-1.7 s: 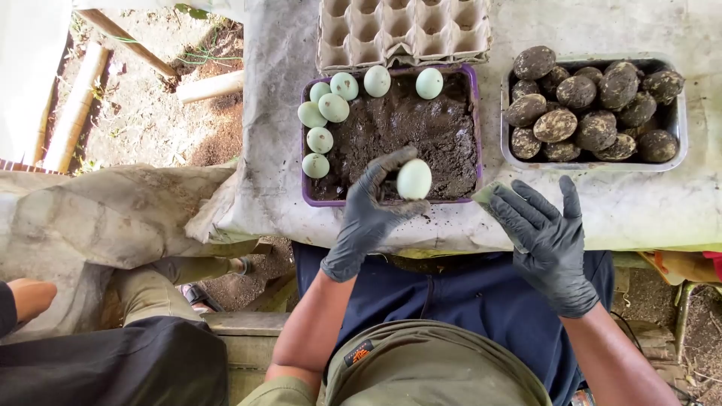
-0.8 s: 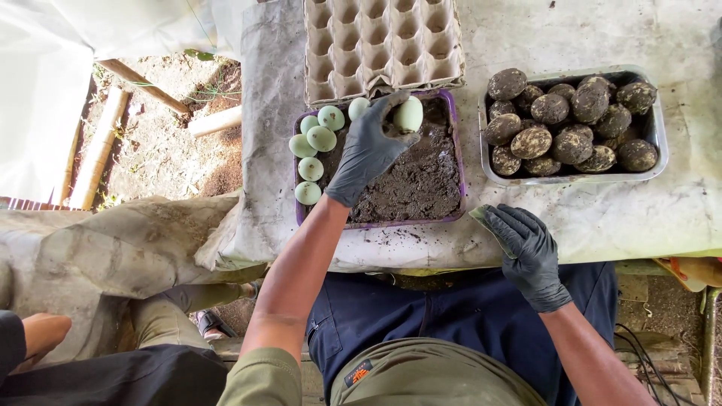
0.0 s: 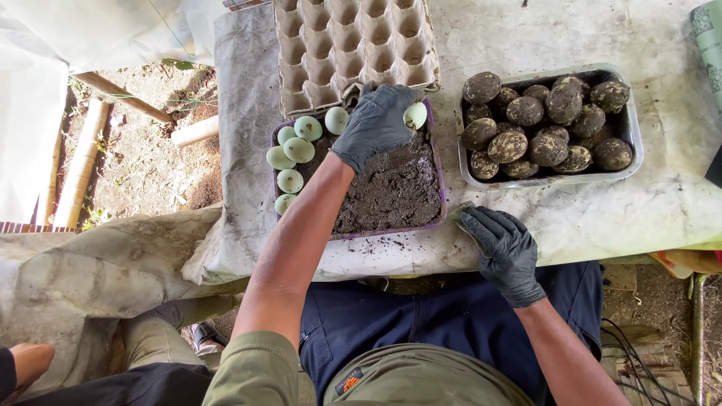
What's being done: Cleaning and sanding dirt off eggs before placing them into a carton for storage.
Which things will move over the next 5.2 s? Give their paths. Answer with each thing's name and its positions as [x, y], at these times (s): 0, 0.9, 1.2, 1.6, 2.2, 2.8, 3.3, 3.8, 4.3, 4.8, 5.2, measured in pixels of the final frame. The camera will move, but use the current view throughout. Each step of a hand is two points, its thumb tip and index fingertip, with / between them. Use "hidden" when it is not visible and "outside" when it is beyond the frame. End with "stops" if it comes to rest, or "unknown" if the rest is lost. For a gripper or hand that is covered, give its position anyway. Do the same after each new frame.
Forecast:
pale green egg: [387, 117] [387, 117] [387, 117] [387, 117] [385, 121] [385, 120] [386, 119] [387, 119] [381, 112] [361, 130] [360, 149]
left hand: [412, 132]/[417, 96] [402, 111]/[400, 84] [388, 114]/[388, 84] [391, 122]/[387, 92] [391, 126]/[385, 98] [389, 131]/[385, 96] [395, 130]/[388, 93] [396, 130]/[389, 92] [395, 129]/[386, 86] [352, 128]/[351, 111] [343, 144]/[356, 125]

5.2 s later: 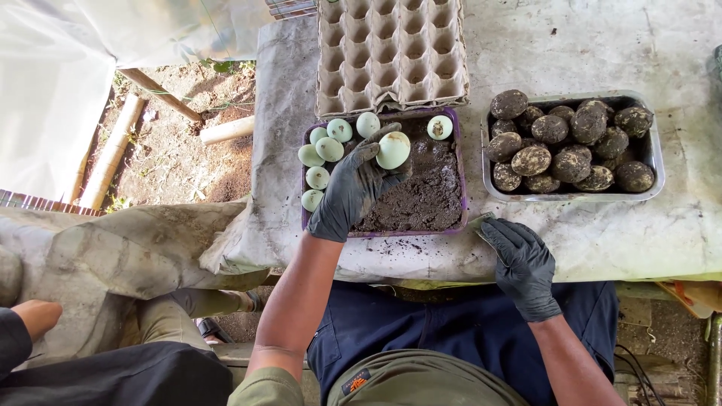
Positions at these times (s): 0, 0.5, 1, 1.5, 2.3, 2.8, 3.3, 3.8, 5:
pale green egg: [393, 150] [396, 168] [402, 177] [411, 192] [417, 214] [425, 222] [420, 224] [419, 241] [423, 247]
small piece of sandpaper: [481, 223] [481, 223] [481, 223] [480, 223] [462, 219] [432, 228] [425, 228] [432, 224] [436, 218]
left hand: [378, 143]/[390, 127] [381, 163]/[396, 147] [388, 172]/[403, 154] [396, 187]/[410, 166] [409, 228]/[415, 194] [415, 230]/[423, 196] [429, 247]/[418, 198] [415, 274]/[420, 210] [425, 279]/[415, 223]
right hand: [502, 245]/[480, 226] [498, 243]/[478, 226] [499, 244]/[478, 226] [503, 241]/[483, 223] [485, 244]/[479, 225] [458, 257]/[428, 236] [442, 257]/[417, 235] [470, 273]/[425, 245] [482, 252]/[440, 231]

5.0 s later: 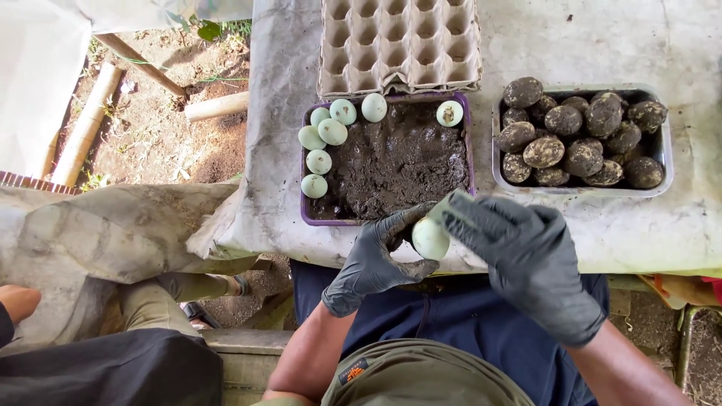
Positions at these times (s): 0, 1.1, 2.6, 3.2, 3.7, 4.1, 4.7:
pale green egg: [431, 237] [419, 232] [412, 228] [415, 231] [416, 237] [417, 236] [419, 245]
small piece of sandpaper: [447, 206] [430, 229] [439, 216] [444, 220] [446, 218] [437, 220] [439, 217]
left hand: [433, 269]/[424, 211] [428, 265]/[424, 207] [407, 251]/[421, 203] [408, 253]/[424, 204] [413, 266]/[419, 206] [432, 258]/[414, 208] [431, 272]/[421, 216]
right hand: [493, 243]/[451, 221] [472, 268]/[421, 245] [452, 249]/[429, 228] [461, 271]/[428, 241] [468, 265]/[435, 237] [480, 273]/[424, 240] [476, 269]/[422, 242]

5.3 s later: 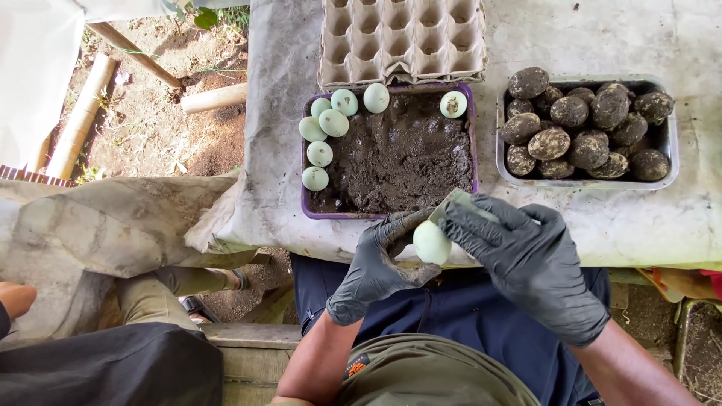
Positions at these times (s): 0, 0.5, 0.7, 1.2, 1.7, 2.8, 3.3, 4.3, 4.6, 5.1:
pale green egg: [432, 241] [427, 240] [425, 242] [421, 238] [418, 234] [422, 242] [425, 248] [431, 246] [426, 242] [422, 241]
small piece of sandpaper: [452, 204] [441, 214] [444, 222] [439, 226] [441, 226] [444, 216] [437, 224] [448, 213] [431, 232] [442, 226]
left hand: [439, 269]/[429, 213] [437, 271]/[427, 212] [434, 271]/[432, 217] [420, 267]/[432, 213] [411, 259]/[432, 209] [428, 263]/[426, 215] [440, 272]/[431, 217] [439, 274]/[428, 217] [442, 271]/[432, 218] [421, 268]/[431, 214]
right hand: [516, 222]/[460, 198] [484, 259]/[436, 238] [491, 273]/[435, 241] [479, 274]/[428, 252] [479, 274]/[427, 252] [486, 275]/[429, 247] [476, 273]/[425, 243] [492, 268]/[439, 228] [488, 277]/[426, 246] [488, 275]/[433, 247]

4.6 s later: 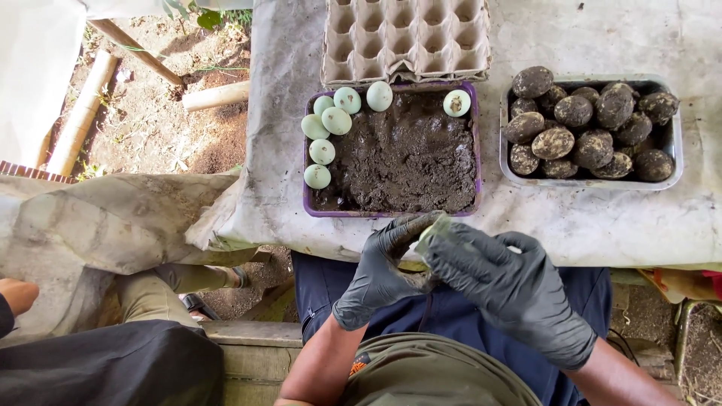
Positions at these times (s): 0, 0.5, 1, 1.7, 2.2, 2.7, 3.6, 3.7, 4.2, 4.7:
pale green egg: [430, 240] [426, 239] [422, 234] [432, 218] [435, 222] [434, 231] [439, 230] [434, 221] [433, 219] [436, 230]
small piece of sandpaper: [435, 231] [446, 225] [449, 224] [457, 191] [455, 198] [447, 208] [459, 195] [440, 223] [439, 219] [458, 204]
left hand: [446, 270]/[436, 216] [425, 266]/[436, 213] [418, 258]/[434, 207] [441, 250]/[434, 192] [445, 253]/[440, 194] [447, 257]/[441, 198] [445, 255]/[437, 197] [444, 255]/[440, 197] [444, 253]/[438, 196] [440, 263]/[438, 201]
right hand: [492, 276]/[430, 244] [491, 274]/[437, 246] [479, 272]/[435, 244] [493, 248]/[440, 220] [492, 252]/[433, 231] [486, 259]/[432, 234] [502, 249]/[445, 218] [493, 259]/[436, 234] [492, 271]/[432, 236] [500, 257]/[441, 231]

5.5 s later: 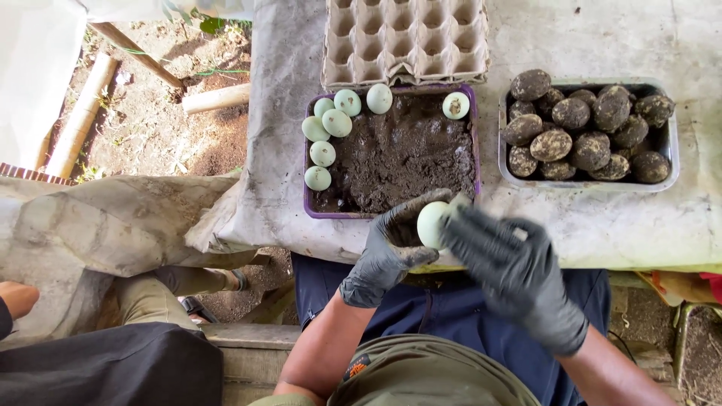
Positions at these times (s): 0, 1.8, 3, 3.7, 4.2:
pale green egg: [435, 224] [426, 208] [433, 227] stops
small piece of sandpaper: [457, 206] hidden [446, 195] [432, 226] [428, 241]
left hand: [435, 249]/[442, 194] [429, 235]/[423, 175] [439, 257]/[433, 196] [449, 268]/[441, 200] [430, 261]/[442, 202]
right hand: [488, 255]/[438, 232] [591, 368]/[537, 347] [491, 238]/[435, 212] [483, 279]/[422, 248] [468, 278]/[423, 259]

